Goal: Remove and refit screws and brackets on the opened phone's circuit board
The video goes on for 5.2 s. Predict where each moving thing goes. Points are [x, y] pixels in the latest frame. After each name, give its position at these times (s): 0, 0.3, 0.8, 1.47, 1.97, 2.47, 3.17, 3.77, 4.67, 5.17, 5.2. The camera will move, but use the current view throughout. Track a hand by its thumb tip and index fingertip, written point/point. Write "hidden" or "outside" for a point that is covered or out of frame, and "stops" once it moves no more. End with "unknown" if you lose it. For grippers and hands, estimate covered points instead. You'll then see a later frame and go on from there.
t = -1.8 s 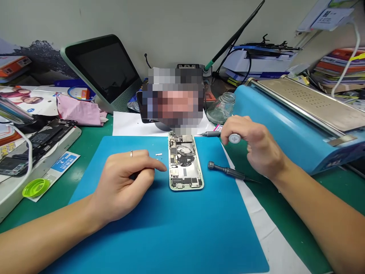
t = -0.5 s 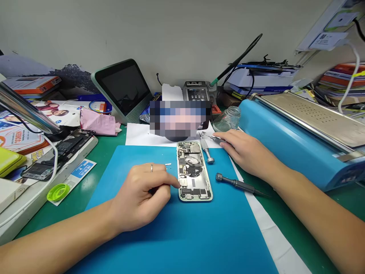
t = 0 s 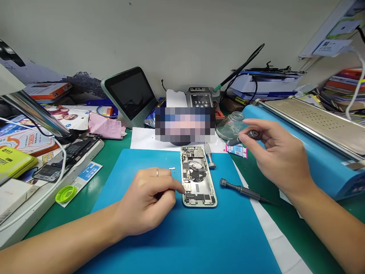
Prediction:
gray precision screwdriver: [244, 138] [242, 146] [238, 153] [241, 145] [244, 149] [197, 146] [130, 141] [135, 148] [149, 149] [189, 146] [196, 145]
left hand: [171, 183]/[185, 197] [171, 184]/[186, 198] [171, 186]/[186, 200] [172, 189]/[187, 201] [178, 222]/[174, 236] [189, 233]/[172, 233] [190, 222]/[177, 228] [191, 219]/[173, 226] [193, 230]/[174, 230] [168, 179]/[176, 189] [168, 177]/[177, 185]
right hand: [240, 135]/[239, 123] [239, 140]/[243, 122] [224, 152]/[218, 161] [243, 137]/[235, 143] [235, 151]/[239, 126] unknown

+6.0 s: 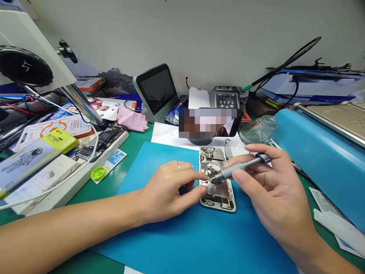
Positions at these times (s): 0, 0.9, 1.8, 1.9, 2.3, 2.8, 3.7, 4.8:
left hand: [205, 184]/[209, 181] [204, 181]/[208, 185] [202, 180]/[206, 184] [203, 181]/[206, 183] [202, 181]/[207, 185] [200, 179]/[203, 187] [200, 181]/[204, 187] [198, 179]/[204, 183]

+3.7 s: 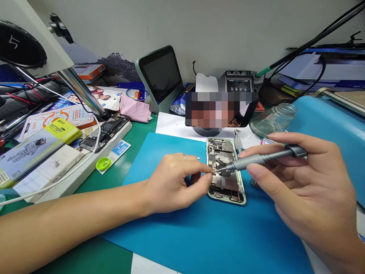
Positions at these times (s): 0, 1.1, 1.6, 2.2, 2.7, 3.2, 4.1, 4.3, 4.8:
right hand: [246, 164]/[270, 139] [247, 164]/[270, 137] [246, 164]/[269, 136] [245, 165]/[268, 135] [245, 163]/[269, 135] [244, 164]/[267, 136] [245, 165]/[267, 136] [244, 165]/[266, 137] [243, 165]/[260, 137]

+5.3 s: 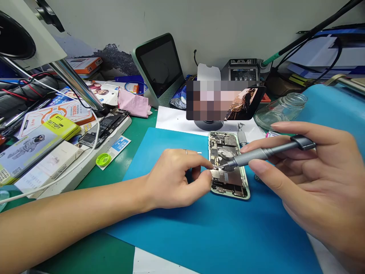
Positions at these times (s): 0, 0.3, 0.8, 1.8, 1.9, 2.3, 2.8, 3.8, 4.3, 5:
gray precision screwdriver: [263, 155] [264, 172] [275, 168] [232, 183] [237, 179] [236, 164] [239, 162] [270, 146] [267, 148] [265, 150]
left hand: [208, 170]/[213, 174] [207, 174]/[206, 185] [213, 179]/[212, 186] [225, 188]/[221, 188] [225, 186]/[222, 185] [219, 174]/[219, 176] [220, 172]/[218, 169] [213, 166]/[218, 170] stops
right hand: [247, 159]/[269, 125] [261, 151]/[284, 118] [278, 136]/[292, 119] [235, 162]/[241, 138] [232, 171]/[248, 135] [227, 170]/[234, 137] [232, 166]/[246, 137] [256, 147]/[301, 113] [252, 150]/[297, 113] [250, 151]/[293, 116]

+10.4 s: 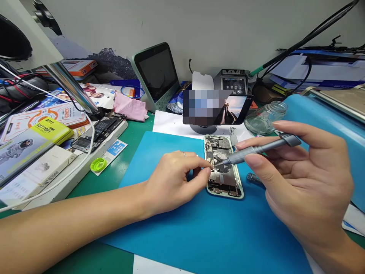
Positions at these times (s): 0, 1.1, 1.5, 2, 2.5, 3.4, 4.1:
gray precision screwdriver: [255, 151] [255, 152] [259, 150] [274, 142] [252, 155] [247, 152] [250, 152]
left hand: [207, 168]/[214, 175] [208, 168]/[213, 172] [206, 168]/[212, 172] [217, 193]/[221, 193] [218, 207]/[218, 184] [215, 202]/[210, 180] [220, 204]/[223, 187]
right hand: [242, 155]/[273, 121] [241, 154]/[273, 120] [247, 152]/[279, 120] [261, 145]/[299, 109] [237, 163]/[266, 126] [236, 159]/[260, 125] [239, 155]/[263, 121]

